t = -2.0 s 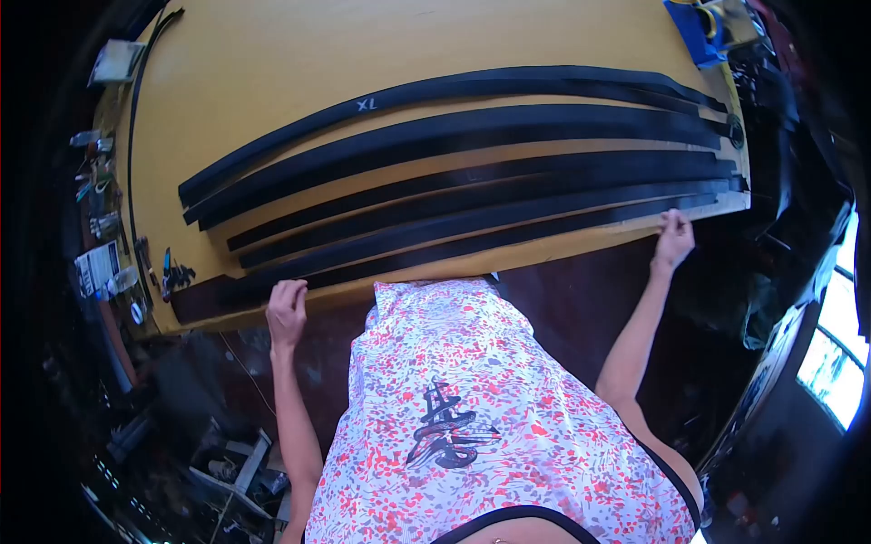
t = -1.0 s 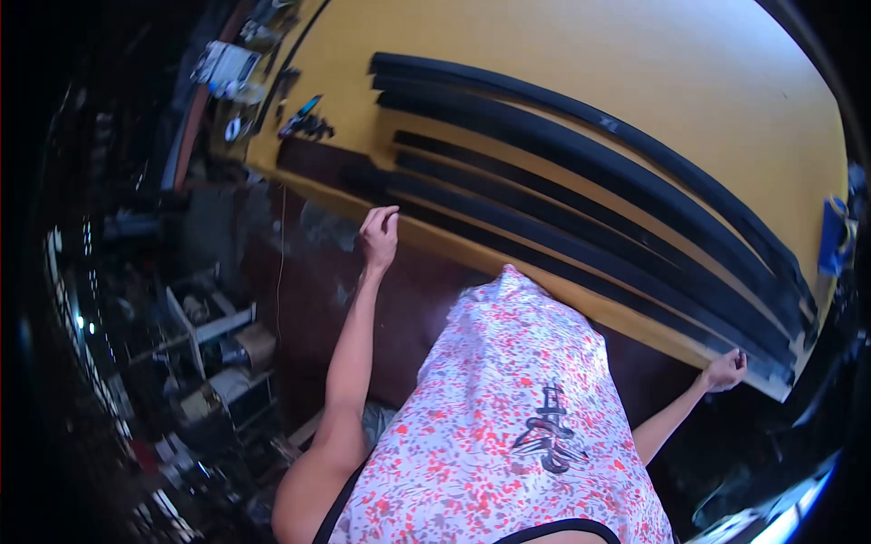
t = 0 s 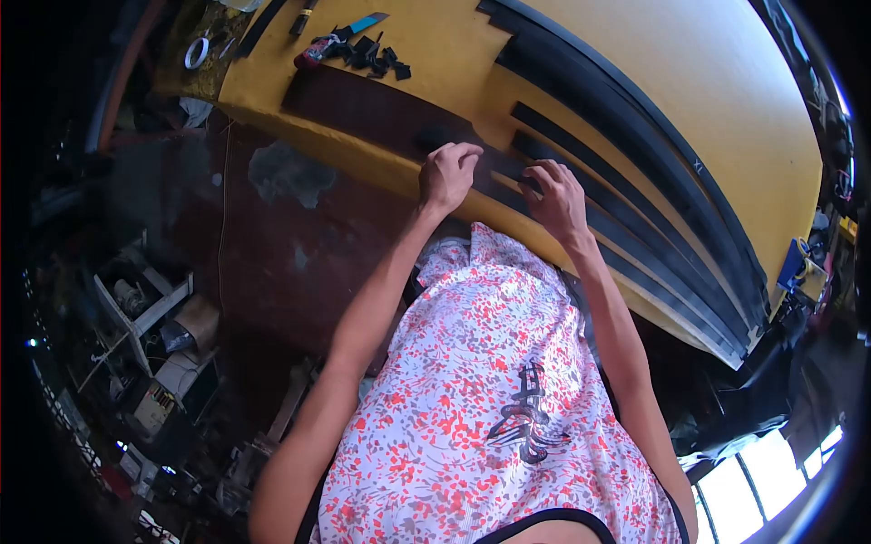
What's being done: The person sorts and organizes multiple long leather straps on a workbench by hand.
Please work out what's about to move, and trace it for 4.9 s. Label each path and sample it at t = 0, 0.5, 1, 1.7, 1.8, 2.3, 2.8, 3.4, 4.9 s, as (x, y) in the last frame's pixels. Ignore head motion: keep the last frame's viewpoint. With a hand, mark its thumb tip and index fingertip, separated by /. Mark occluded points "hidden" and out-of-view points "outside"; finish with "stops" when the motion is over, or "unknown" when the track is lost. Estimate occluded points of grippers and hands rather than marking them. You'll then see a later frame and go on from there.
bunch of long black leather straps: (629, 245) (627, 249) (632, 247) (627, 239) (620, 235) (620, 255) (613, 254) (612, 256) (629, 244)
left hand: (473, 154)/(475, 150) (471, 153)/(477, 152) (504, 157)/(506, 155) (516, 155)/(519, 147) (509, 161)/(510, 152) (502, 172)/(499, 166) (498, 167)/(492, 162) (496, 165)/(490, 163) (478, 157)/(479, 145)
right hand: (526, 184)/(529, 174) (530, 183)/(531, 172) (533, 185)/(536, 167) (535, 189)/(540, 156) (532, 190)/(536, 158) (520, 195)/(523, 164) (519, 188)/(522, 168) (516, 186)/(519, 171) (503, 176)/(508, 159)

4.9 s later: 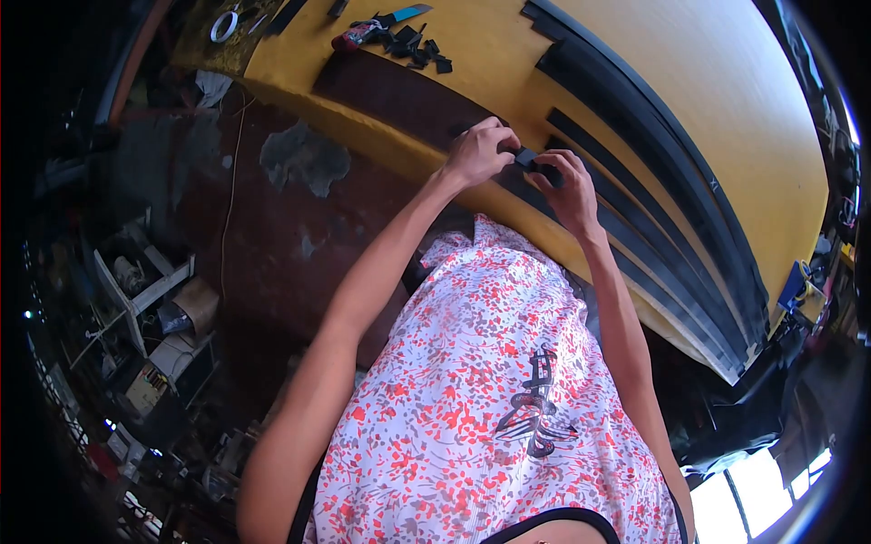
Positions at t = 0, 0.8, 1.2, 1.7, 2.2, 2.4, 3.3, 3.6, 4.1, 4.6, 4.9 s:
bunch of long black leather straps: (640, 254) (637, 256) (635, 259) (623, 256) (622, 259) (634, 269) (635, 266) (635, 260) stops
left hand: (510, 156)/(511, 145) (487, 150)/(498, 130) (480, 147)/(489, 124) (480, 144)/(489, 125) (480, 144)/(488, 123) (474, 142)/(483, 120) (454, 128)/(462, 109) (454, 124)/(459, 110) (456, 125)/(458, 114) (477, 116)/(471, 102) (495, 106)/(490, 94)
right hand: (534, 177)/(540, 161) (533, 170)/(538, 154) (511, 156)/(515, 138) (506, 155)/(510, 135) (512, 149)/(517, 133) (517, 145)/(522, 130) (485, 138)/(490, 119) (478, 135)/(483, 117) (475, 137)/(478, 119) (481, 141)/(487, 117) (523, 164)/(534, 138)

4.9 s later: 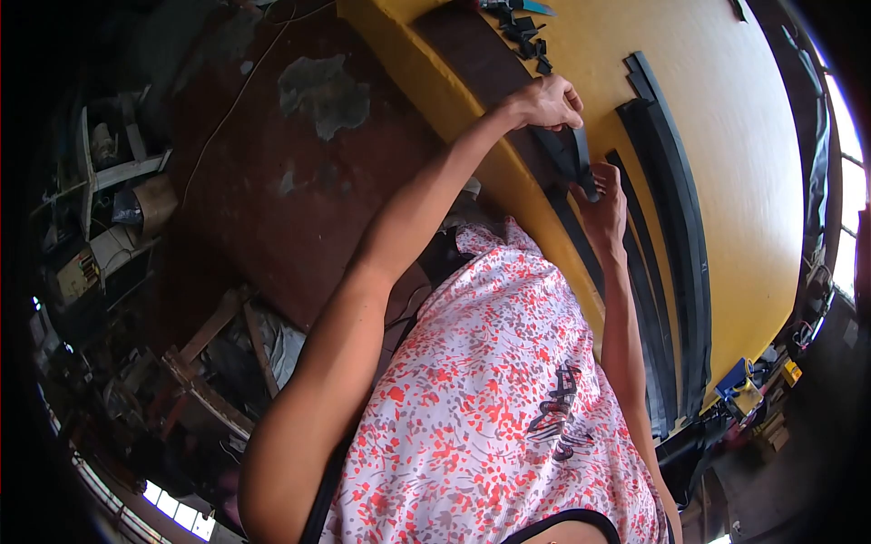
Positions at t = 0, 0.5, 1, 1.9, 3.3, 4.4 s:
left hand: (581, 126)/(576, 113) (547, 130)/(546, 123) (558, 151)/(557, 143) (560, 152)/(561, 142) (545, 128)/(547, 120) (553, 141)/(568, 129)
right hand: (572, 185)/(592, 168) (576, 194)/(590, 176) (587, 214)/(600, 198) (585, 213)/(599, 199) (573, 193)/(587, 173) (575, 199)/(592, 178)

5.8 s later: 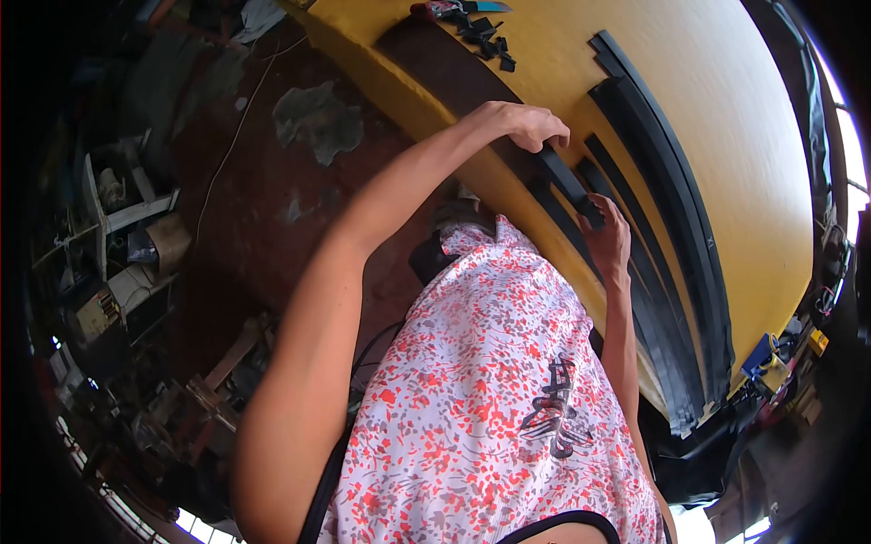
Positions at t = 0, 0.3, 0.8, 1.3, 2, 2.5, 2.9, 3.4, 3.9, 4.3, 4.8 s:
bunch of long black leather straps: (641, 294) (642, 293) (643, 294) (641, 295) (645, 297) (632, 292) (625, 277) (641, 301) (607, 282) (583, 268) (633, 315)
left hand: (531, 140)/(561, 143) (534, 139)/(563, 143) (536, 141)/(563, 143) (537, 148)/(564, 147) (566, 159)/(582, 149) (514, 134)/(533, 124) (503, 132)/(526, 124) (530, 166)/(548, 163) (549, 176)/(558, 172) (552, 181)/(563, 180) (537, 162)/(547, 158)
right hand: (581, 217)/(591, 196) (584, 217)/(593, 196) (584, 220)/(595, 199) (585, 220)/(595, 198) (587, 220)/(599, 201) (563, 193)/(573, 175) (553, 194)/(563, 174) (556, 200)/(570, 182) (565, 323)/(580, 321) (571, 319)/(585, 314) (649, 418)/(657, 409)

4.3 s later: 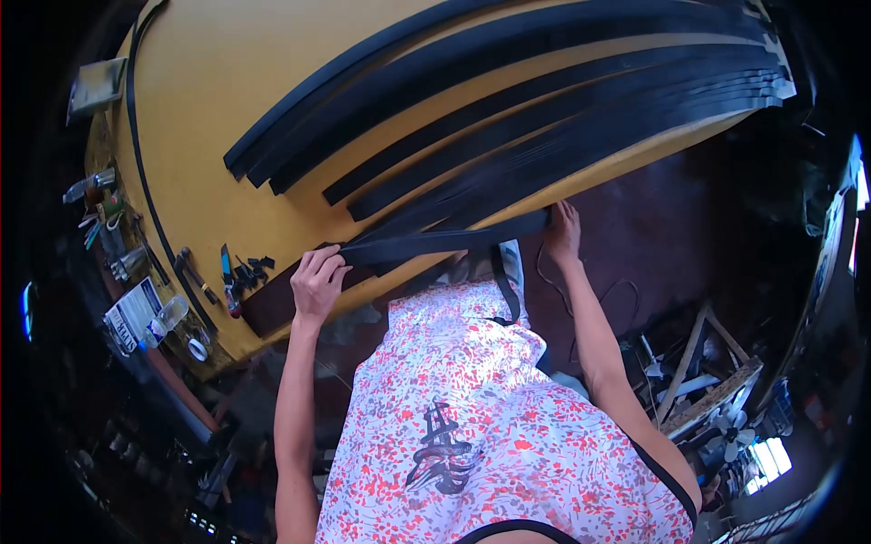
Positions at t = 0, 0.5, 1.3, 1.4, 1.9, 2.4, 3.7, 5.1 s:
bunch of long black leather straps: (465, 215) (522, 190) (504, 209) (506, 205) (500, 206) (453, 222) (363, 276) (359, 291)
left hand: (344, 266)/(339, 263) (330, 271)/(323, 268) (280, 298)/(273, 297) (281, 294)/(274, 294) (281, 297)/(274, 297) (279, 301)/(272, 302) (273, 301)/(265, 284) (285, 287)/(279, 267)
right hand: (550, 218)/(550, 199) (727, 174)/(720, 156) (823, 194)/(822, 177) (823, 191)/(820, 177) (828, 176)/(824, 155) (756, 162)/(753, 113) (303, 297)/(285, 285) (302, 282)/(285, 278)

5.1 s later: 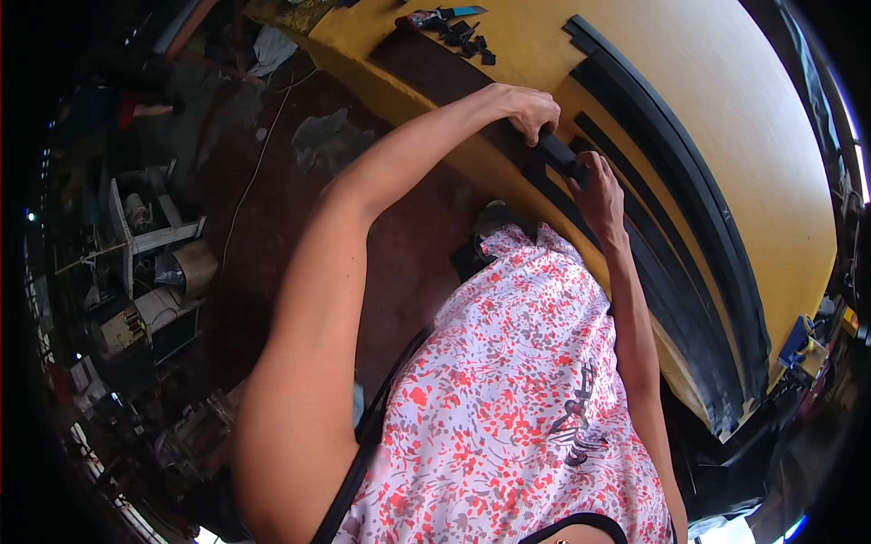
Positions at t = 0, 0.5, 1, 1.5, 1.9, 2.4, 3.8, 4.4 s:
bunch of long black leather straps: (649, 279) (651, 282) (653, 282) (653, 281) (653, 284) (674, 300) (775, 325) (729, 340)
left hand: (529, 141)/(547, 130) (533, 149)/(550, 136) (536, 136)/(553, 126) (537, 142)/(553, 131) (557, 139)/(570, 128) (540, 122)/(550, 119) unknown
right hand: (568, 178)/(581, 159) (573, 184)/(586, 164) (573, 180)/(587, 159) (579, 188)/(591, 166) (580, 186)/(603, 171) (600, 187)/(604, 187) (766, 429)/(772, 424) (752, 453)/(761, 444)

